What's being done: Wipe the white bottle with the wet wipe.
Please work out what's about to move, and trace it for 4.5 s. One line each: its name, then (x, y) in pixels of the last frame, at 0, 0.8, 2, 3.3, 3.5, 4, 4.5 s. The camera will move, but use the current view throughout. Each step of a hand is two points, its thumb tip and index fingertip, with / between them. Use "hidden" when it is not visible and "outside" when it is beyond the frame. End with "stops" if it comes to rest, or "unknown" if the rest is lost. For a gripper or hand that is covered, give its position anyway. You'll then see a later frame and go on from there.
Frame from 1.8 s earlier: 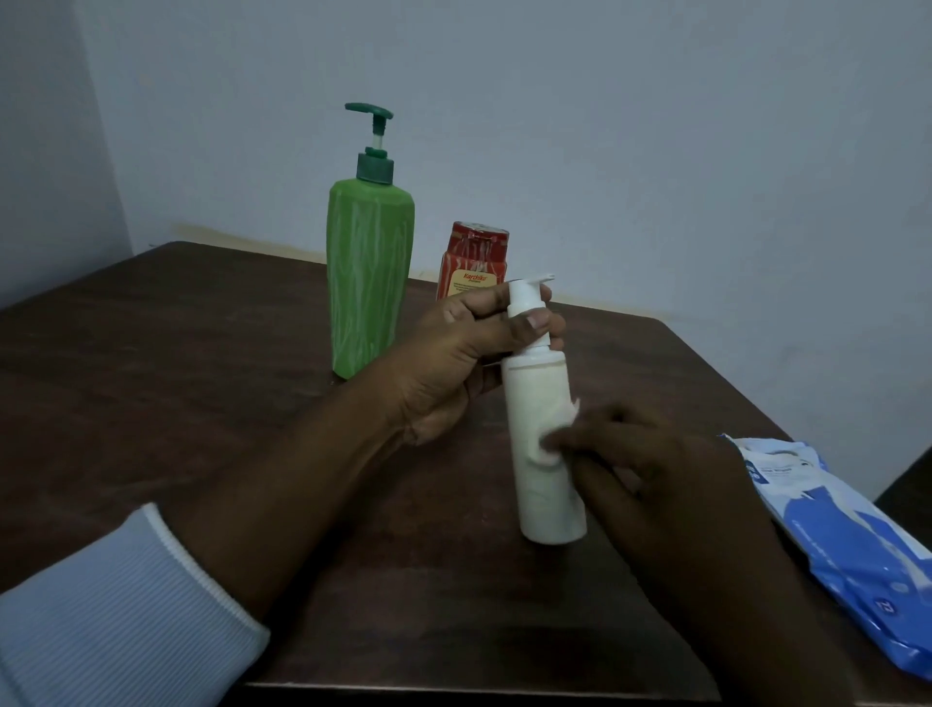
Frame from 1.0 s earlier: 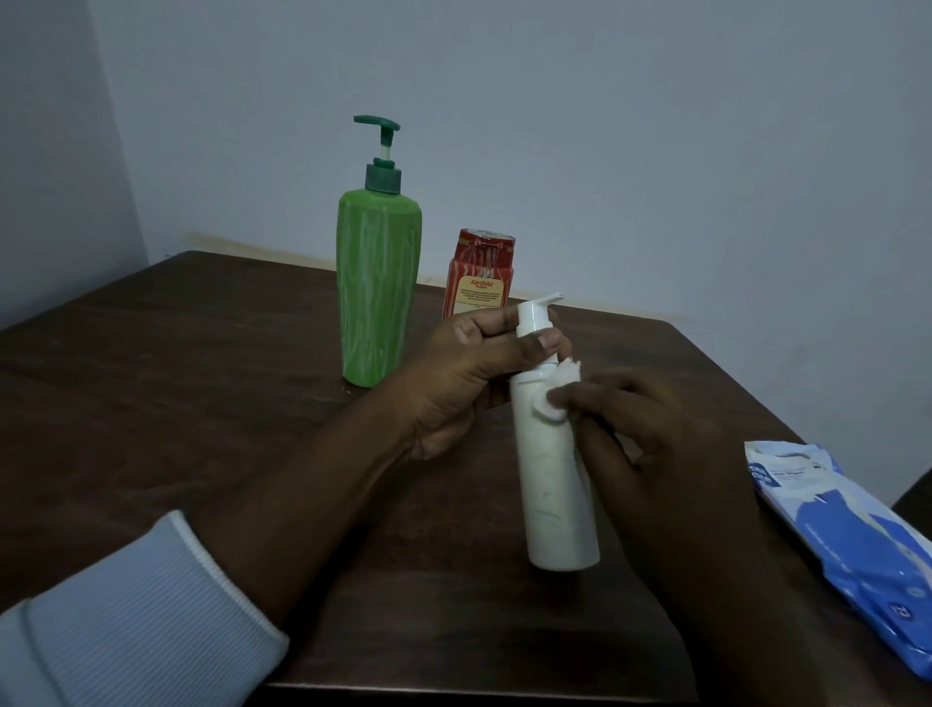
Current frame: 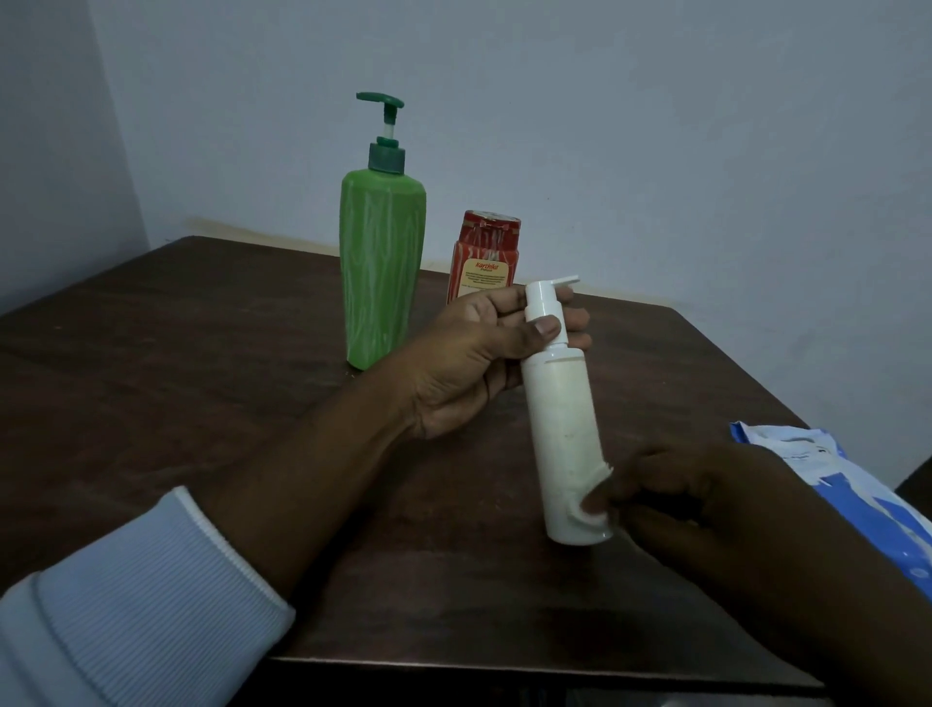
white pump bottle: (562, 420) (568, 426) (566, 423) (556, 404) (548, 401) (556, 397) (550, 410)
white wet wipe: (588, 500) (570, 386) (568, 374) (583, 435) (570, 435) (587, 455) (574, 461)
left hand: (554, 330)/(569, 299) (562, 330)/(577, 297) (566, 327)/(573, 301) (554, 314)/(560, 297) (548, 319)/(545, 297) (533, 307)/(547, 299) (547, 310)/(549, 309)
right hand: (602, 507)/(575, 513) (590, 425)/(566, 396) (580, 413)/(567, 385) (617, 451)/(587, 436) (597, 460)/(574, 441) (608, 472)/(597, 462) (591, 476)/(576, 464)

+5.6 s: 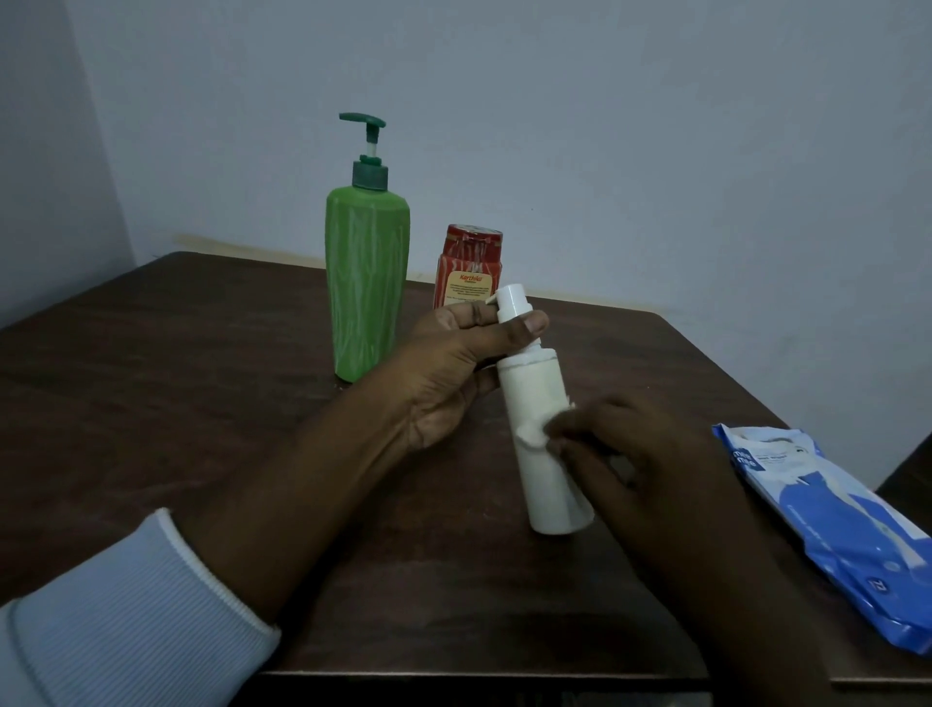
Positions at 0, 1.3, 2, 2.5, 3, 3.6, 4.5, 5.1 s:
white pump bottle: (537, 417) (552, 430) (493, 416) (524, 451) (513, 393) (552, 371) (554, 381) (546, 382)
white wet wipe: (536, 431) (567, 373) (521, 462) (533, 423) (591, 401) (623, 359) (617, 361) (593, 370)
left hand: (536, 327)/(533, 317) (564, 337)/(539, 327) (513, 294)/(527, 323) (560, 366)/(572, 353) (505, 320)/(534, 343) (563, 325)/(587, 348) (571, 344)/(609, 370) (565, 341)/(597, 373)
right hand: (555, 451)/(546, 433) (589, 398)/(581, 369) (530, 485)/(513, 468) (553, 439)/(533, 421) (601, 464)/(581, 399) (650, 387)/(643, 346) (636, 395)/(631, 355) (619, 399)/(609, 356)

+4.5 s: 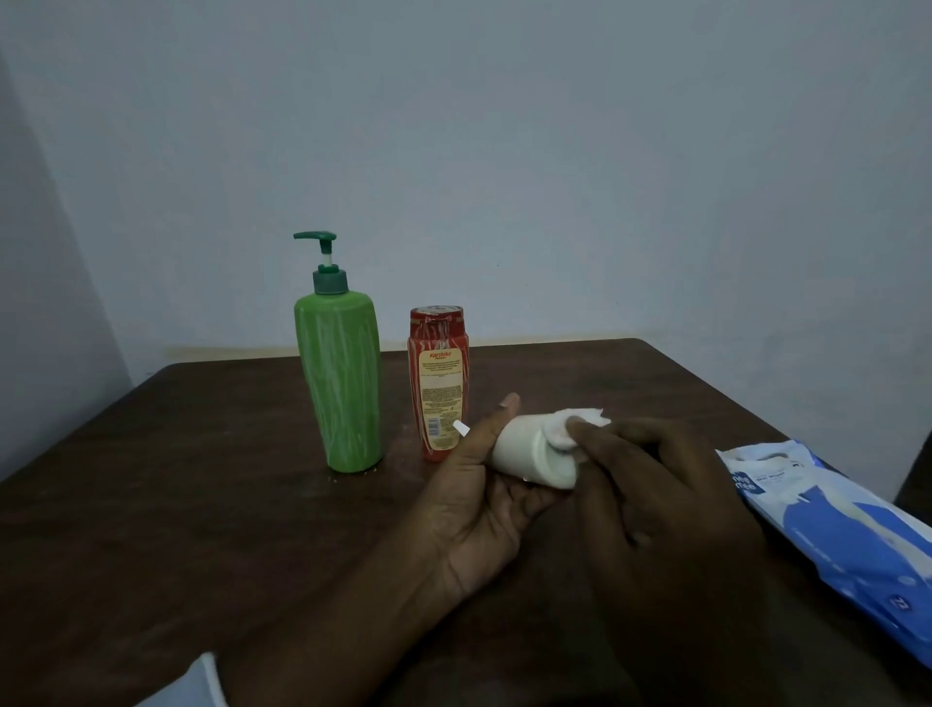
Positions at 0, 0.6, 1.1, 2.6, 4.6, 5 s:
white pump bottle: (524, 448) (519, 447) (525, 444) (531, 439) (505, 480) (521, 498)
white wet wipe: (569, 427) (546, 442) (579, 457) (576, 441) (488, 562) (493, 568)
left hand: (532, 410)/(574, 427) (527, 406)/(568, 428) (522, 399)/(536, 420) (530, 398)/(540, 412) (515, 397)/(556, 452) (522, 393)/(552, 443)
right hand: (592, 457)/(581, 419) (574, 468)/(559, 426) (569, 485)/(558, 456) (603, 469)/(584, 439) (521, 582)/(479, 566) unknown

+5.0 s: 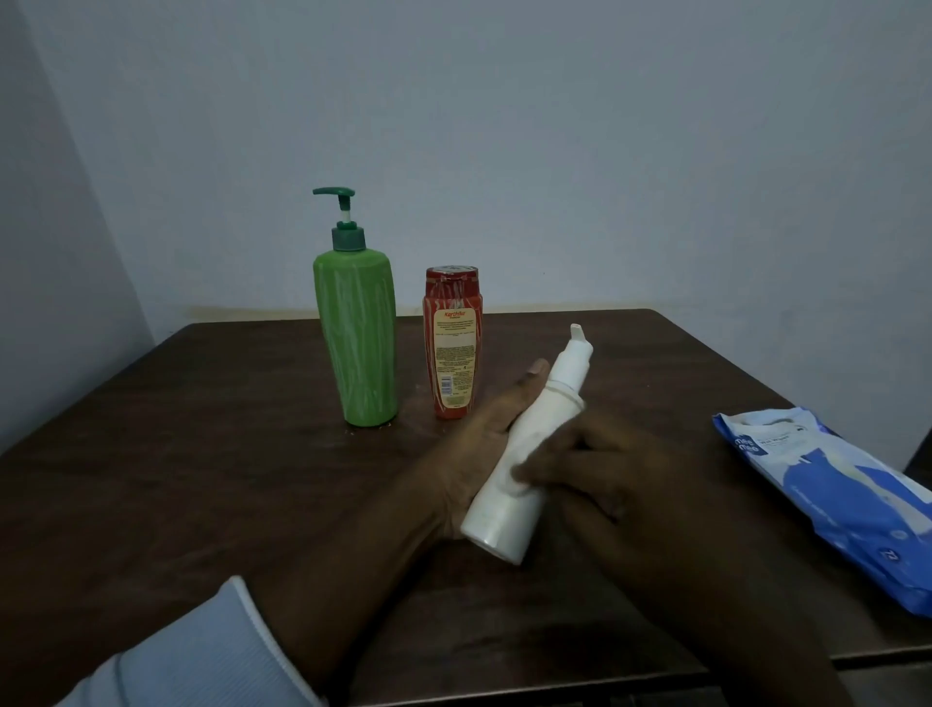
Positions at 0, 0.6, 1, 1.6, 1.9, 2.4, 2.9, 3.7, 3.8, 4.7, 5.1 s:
white pump bottle: (532, 449) (535, 451) (538, 413) (531, 404) (547, 404) (548, 410) (558, 419) (546, 410) (543, 412) (559, 431) (551, 400)
white wet wipe: (505, 504) (512, 513) (602, 411) (580, 369) (595, 364) (611, 384) (605, 413) (581, 383) (616, 378) (583, 377) (557, 478)
left hand: (536, 347)/(563, 399) (560, 370)/(590, 412) (575, 389)/(559, 364) (566, 428)/(551, 383) (579, 434)/(565, 380) (603, 436)/(570, 384) (580, 466)/(576, 367) (594, 405)/(573, 379) (557, 359)/(575, 405) (556, 368)/(607, 395) (556, 388)/(590, 395)

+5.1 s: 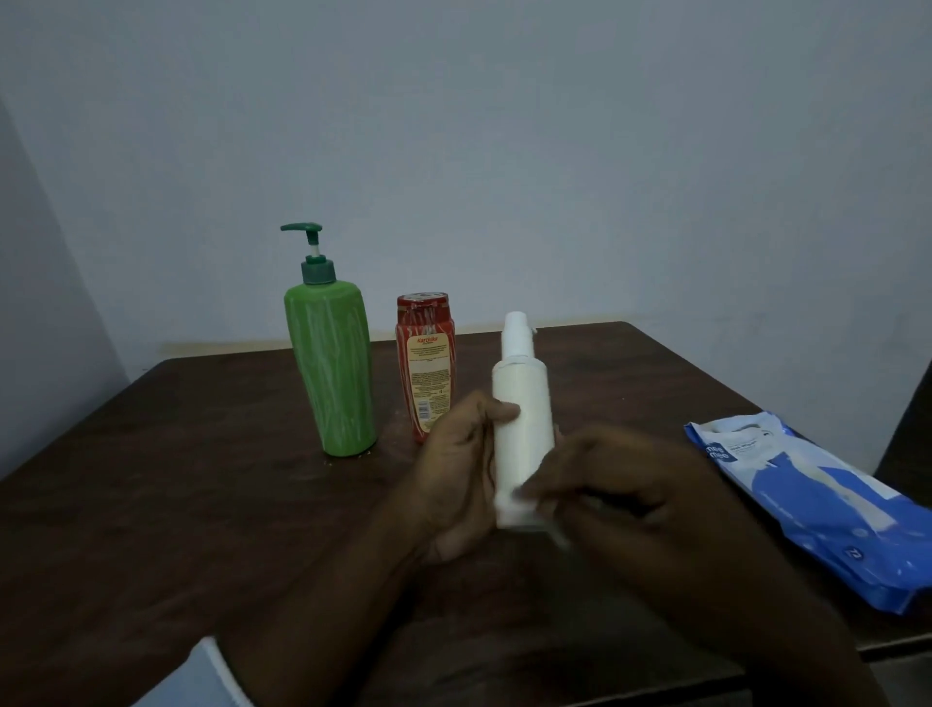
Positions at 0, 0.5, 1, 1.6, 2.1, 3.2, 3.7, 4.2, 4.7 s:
white pump bottle: (521, 423) (512, 409) (512, 406) (505, 385) (498, 394) (498, 393) (503, 390) (509, 379) (504, 372)
white wet wipe: (521, 506) (538, 395) (588, 434) (569, 435) (553, 450) (538, 462) (552, 455) (550, 458) (543, 463)
left hand: (524, 412)/(560, 415) (499, 382)/(564, 396) (501, 373)/(521, 383) (524, 418)/(493, 361) (516, 434)/(480, 376) (531, 454)/(492, 408) (525, 454)/(485, 426) (520, 438)/(486, 422) (525, 429)/(482, 417)
right hand: (545, 501)/(513, 481) (554, 434)/(535, 403) (614, 455)/(590, 446) (601, 453)/(570, 436) (580, 472)/(551, 455) (568, 475)/(538, 460) (586, 477)/(554, 459) (587, 475)/(551, 460) (579, 480)/(547, 464)

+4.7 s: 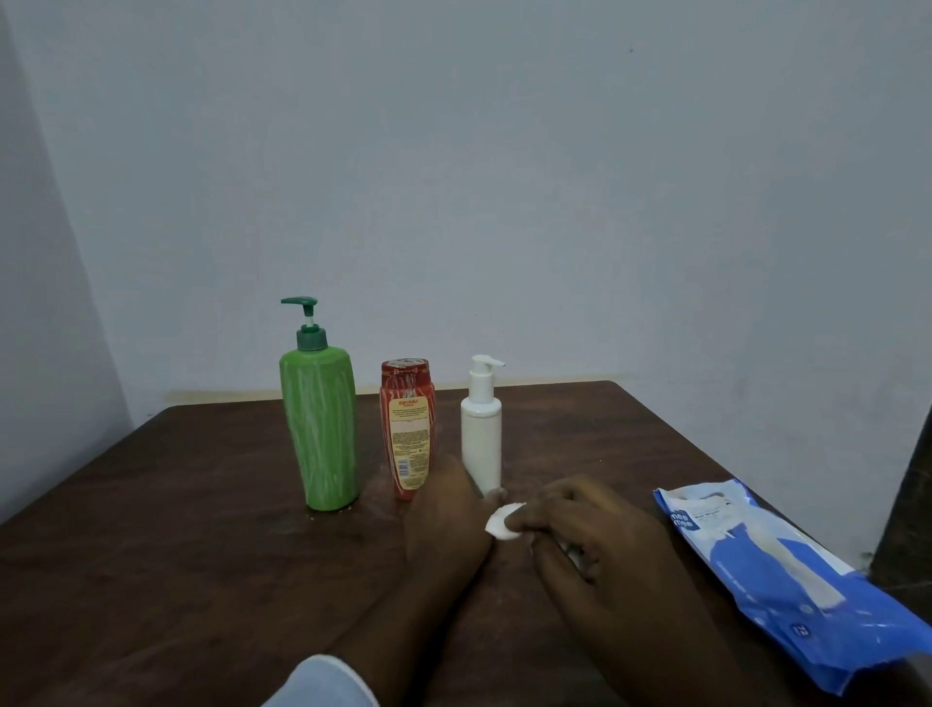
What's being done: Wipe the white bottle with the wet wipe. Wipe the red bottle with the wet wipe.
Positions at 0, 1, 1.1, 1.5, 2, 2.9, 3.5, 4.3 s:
white wet wipe: (504, 522) (508, 521) (508, 521) (507, 522) (515, 522) (508, 522) (501, 524) (414, 567)
red bottle with yellow label: (408, 429) (408, 429) (408, 429) (408, 429) (408, 429) (394, 439) (450, 592) (420, 619)
left hand: (505, 486)/(466, 472) (496, 499)/(472, 478) (501, 496)/(469, 482) (416, 450)/(416, 423) (357, 359)/(418, 329) (357, 395)/(396, 377) (389, 663)/(388, 567) (395, 683)/(374, 577)
right hand: (535, 539)/(507, 523) (542, 538)/(514, 520) (541, 534)/(513, 518) (544, 540)/(515, 523) (551, 546)/(521, 528) (543, 551)/(510, 528) (533, 539)/(498, 517) (446, 582)/(422, 562)

